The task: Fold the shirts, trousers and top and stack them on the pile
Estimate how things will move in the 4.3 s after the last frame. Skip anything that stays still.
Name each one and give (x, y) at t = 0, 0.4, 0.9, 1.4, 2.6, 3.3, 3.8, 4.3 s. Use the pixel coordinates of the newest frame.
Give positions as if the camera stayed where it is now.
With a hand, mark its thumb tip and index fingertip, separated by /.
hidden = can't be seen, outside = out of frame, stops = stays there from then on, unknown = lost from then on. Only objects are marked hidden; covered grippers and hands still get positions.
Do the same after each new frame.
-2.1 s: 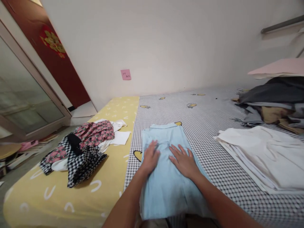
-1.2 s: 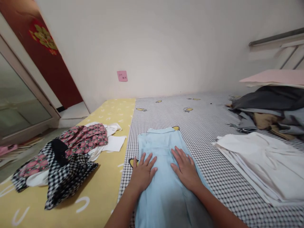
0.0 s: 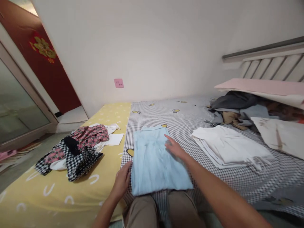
light blue collared shirt: (157, 157) (157, 157) (157, 157) (157, 157) (157, 156) (154, 151) stops
left hand: (128, 172)/(131, 163) (124, 186)/(130, 171) (133, 187)/(142, 170) (134, 175)/(144, 165) unknown
right hand: (167, 145)/(164, 136) (194, 174)/(181, 163) (195, 182)/(176, 168) (180, 165)/(171, 159) (172, 150)/(169, 151) (170, 144)/(169, 141) (171, 141)/(172, 138) (147, 151)/(146, 145)

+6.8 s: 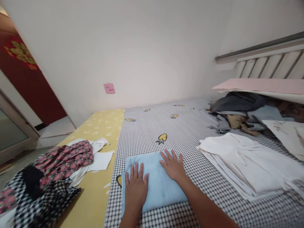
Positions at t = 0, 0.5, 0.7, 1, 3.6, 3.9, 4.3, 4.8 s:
light blue collared shirt: (154, 180) (154, 180) (154, 180) (154, 180) (164, 178) (164, 178) (166, 186) (166, 186)
right hand: (161, 160)/(161, 152) (167, 179)/(166, 167) (168, 181)/(166, 168) (168, 180)/(166, 168) (167, 179)/(161, 171) (166, 181)/(166, 172) (185, 213)/(183, 199) (170, 173)/(168, 159)

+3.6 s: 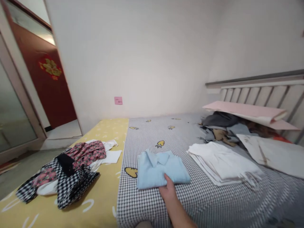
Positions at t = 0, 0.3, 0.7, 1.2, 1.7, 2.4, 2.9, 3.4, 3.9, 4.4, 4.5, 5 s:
right hand: (163, 171)/(159, 167) (163, 173)/(163, 169) (175, 191)/(174, 187) (166, 165)/(165, 156) (169, 172)/(165, 166) (176, 164)/(175, 161) (164, 169)/(165, 163) stops

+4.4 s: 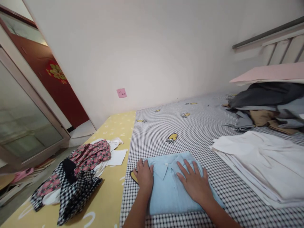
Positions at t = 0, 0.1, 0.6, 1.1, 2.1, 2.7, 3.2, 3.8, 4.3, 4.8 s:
left hand: (148, 165)/(146, 160) (149, 166)/(148, 161) (151, 167)/(152, 167) (150, 167)/(150, 167) (171, 181)/(171, 169) (170, 180)/(169, 168) (174, 181)/(169, 167) (171, 180)/(170, 167) stops
right hand: (179, 173)/(178, 163) (179, 173)/(178, 163) (179, 173)/(179, 162) (180, 173)/(179, 160) (179, 171)/(178, 161) (180, 158)/(181, 155) (180, 160)/(180, 155) (181, 159)/(178, 148) (176, 185)/(173, 171) (197, 172)/(195, 157)

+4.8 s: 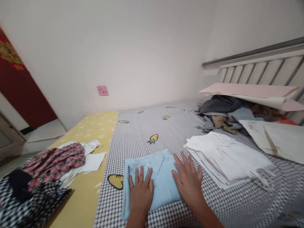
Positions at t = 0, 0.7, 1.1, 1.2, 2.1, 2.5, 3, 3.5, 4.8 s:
left hand: (150, 180)/(151, 169) (153, 181)/(150, 168) (134, 176)/(131, 166) (126, 180)/(125, 171) (136, 176)/(133, 166) (129, 182)/(126, 172) (125, 223)/(121, 205) (123, 208)/(121, 201) (134, 196)/(132, 202)
right hand: (174, 169)/(172, 156) (156, 175)/(155, 163) (154, 176)/(152, 167) stops

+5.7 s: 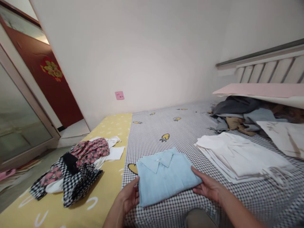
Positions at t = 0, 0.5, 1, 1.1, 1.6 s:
light blue collared shirt: (166, 176) (164, 177) (178, 163) (187, 157) (237, 144)
left hand: (141, 176)/(143, 181) (148, 169)/(147, 169) (166, 159)/(161, 156) (177, 153)/(172, 150) (227, 141)/(220, 136)
right hand: (188, 167)/(189, 173) (181, 161)/(179, 163) (199, 156)/(195, 153) (215, 148)/(209, 145) (264, 130)/(261, 126)

